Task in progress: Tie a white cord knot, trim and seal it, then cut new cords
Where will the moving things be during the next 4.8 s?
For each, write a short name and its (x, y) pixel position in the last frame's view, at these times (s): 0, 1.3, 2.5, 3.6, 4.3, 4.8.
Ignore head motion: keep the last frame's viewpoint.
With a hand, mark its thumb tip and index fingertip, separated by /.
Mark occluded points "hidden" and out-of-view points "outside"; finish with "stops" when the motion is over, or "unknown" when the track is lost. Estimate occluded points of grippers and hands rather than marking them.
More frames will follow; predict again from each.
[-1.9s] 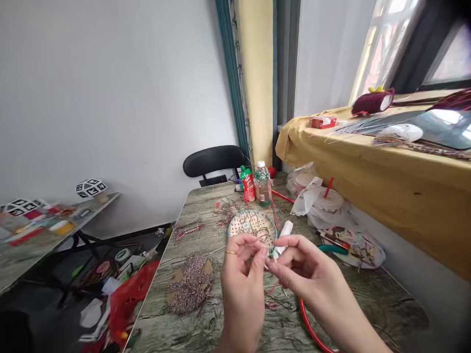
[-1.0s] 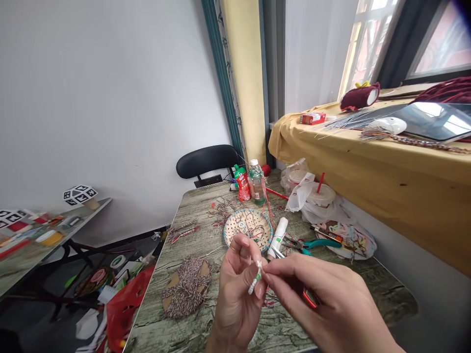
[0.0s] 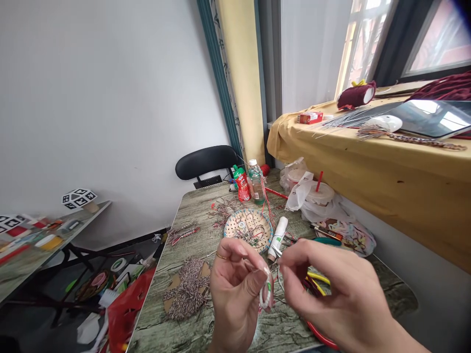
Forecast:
white cord ring with green bead: (266, 289) (271, 282) (276, 272) (250, 260) (277, 268) (283, 275)
left hand: (264, 266)/(246, 258) (267, 265)/(250, 259) (270, 301)/(263, 269) (240, 261)/(249, 264) (274, 272)/(275, 266) (277, 273)/(280, 286)
right hand: (286, 264)/(286, 281) (271, 265)/(279, 280) (288, 268)/(287, 279) (307, 271)/(306, 291) (276, 288)/(286, 297) (280, 282)/(288, 300)

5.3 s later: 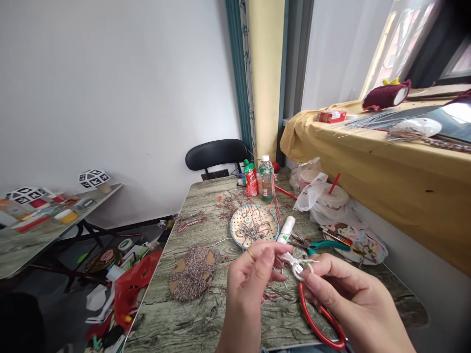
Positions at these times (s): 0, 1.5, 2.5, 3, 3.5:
white cord ring with green bead: (302, 267) (291, 263) (292, 257) (293, 261) (289, 260)
left hand: (276, 251)/(296, 258) (277, 255)/(285, 255) (297, 254)/(284, 253) (294, 253)/(279, 252) (293, 249)/(274, 250)
right hand: (301, 272)/(307, 290) (300, 263)/(299, 269) (293, 256)/(287, 255) (306, 256)/(293, 232) (289, 262)/(294, 269)

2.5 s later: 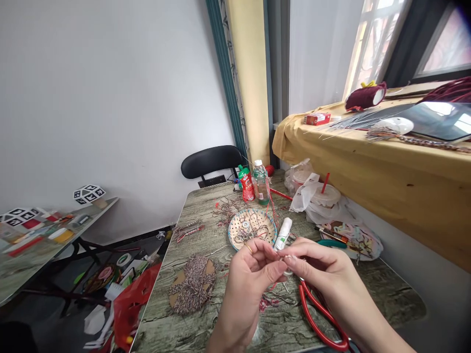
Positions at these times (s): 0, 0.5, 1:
right hand: (283, 259)/(278, 259) (296, 258)/(284, 235) (281, 265)/(288, 271)

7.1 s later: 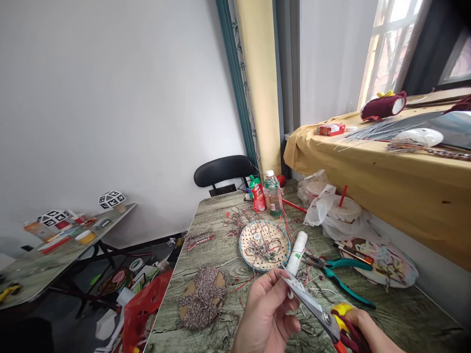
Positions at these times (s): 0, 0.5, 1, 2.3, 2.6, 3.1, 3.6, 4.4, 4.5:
white cord ring with green bead: (290, 288) (290, 288) (268, 277) (262, 266) (271, 274) (283, 284) (261, 260) (272, 281) (272, 282)
red and yellow handled scissors: hidden hidden (313, 310) (308, 329) stops
lighter with metal top: (356, 255) (356, 255) (356, 255) (340, 245) (334, 295) hidden (292, 299) hidden hidden
left hand: (289, 274)/(287, 279) (290, 276)/(287, 281) (268, 267)/(272, 266) (262, 267)/(263, 264) (271, 273)/(270, 269) (268, 272)/(286, 279) (265, 262)/(261, 271) (273, 284)/(271, 290) (273, 284)/(271, 290)

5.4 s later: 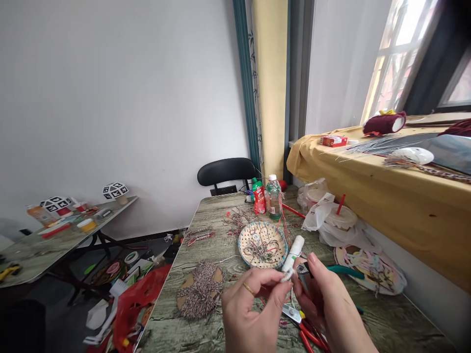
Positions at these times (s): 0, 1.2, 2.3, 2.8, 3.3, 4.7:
lighter with metal top: (308, 280) (302, 278) (312, 266) (320, 269) (327, 268) (313, 266)
left hand: (284, 280)/(287, 281) (286, 280)/(290, 280) (288, 284)/(290, 286) (291, 277)/(287, 287) (293, 278)/(291, 284) (280, 267)/(280, 284)
right hand: (301, 252)/(303, 302) (294, 272)/(311, 298) (310, 255)/(305, 287) (291, 274)/(287, 272) (291, 270)/(294, 291) (287, 272)/(295, 297)

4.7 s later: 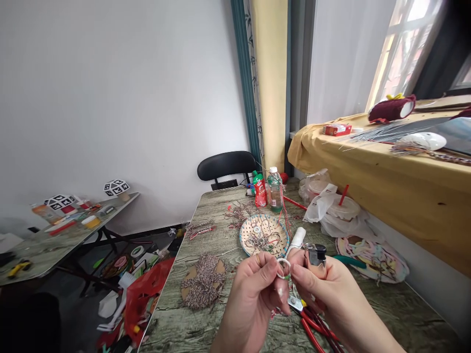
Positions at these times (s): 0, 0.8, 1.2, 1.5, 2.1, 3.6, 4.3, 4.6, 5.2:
white cord ring with green bead: (283, 268) (290, 262) (287, 267) (291, 270) (285, 261) (288, 265) (288, 270) (292, 272) (283, 260)
lighter with metal top: (316, 258) (321, 258) (342, 265) (337, 267) (314, 275) (303, 273) (327, 272) (335, 267) (309, 264)
left hand: (281, 260)/(281, 277) (292, 267)/(283, 249) (285, 272)/(293, 271) (291, 273)/(297, 286) (282, 264)/(287, 263) (287, 271)/(286, 273) (289, 272)/(283, 276) (289, 267)/(286, 273) (282, 268)/(285, 273)
right hand: (288, 264)/(297, 289) (293, 261)/(300, 283) (304, 261)/(301, 269) (294, 265)/(292, 272) (314, 246)/(301, 285) (302, 270)/(298, 282) (293, 266)/(286, 269) (296, 262)/(285, 256) (306, 254)/(305, 282)

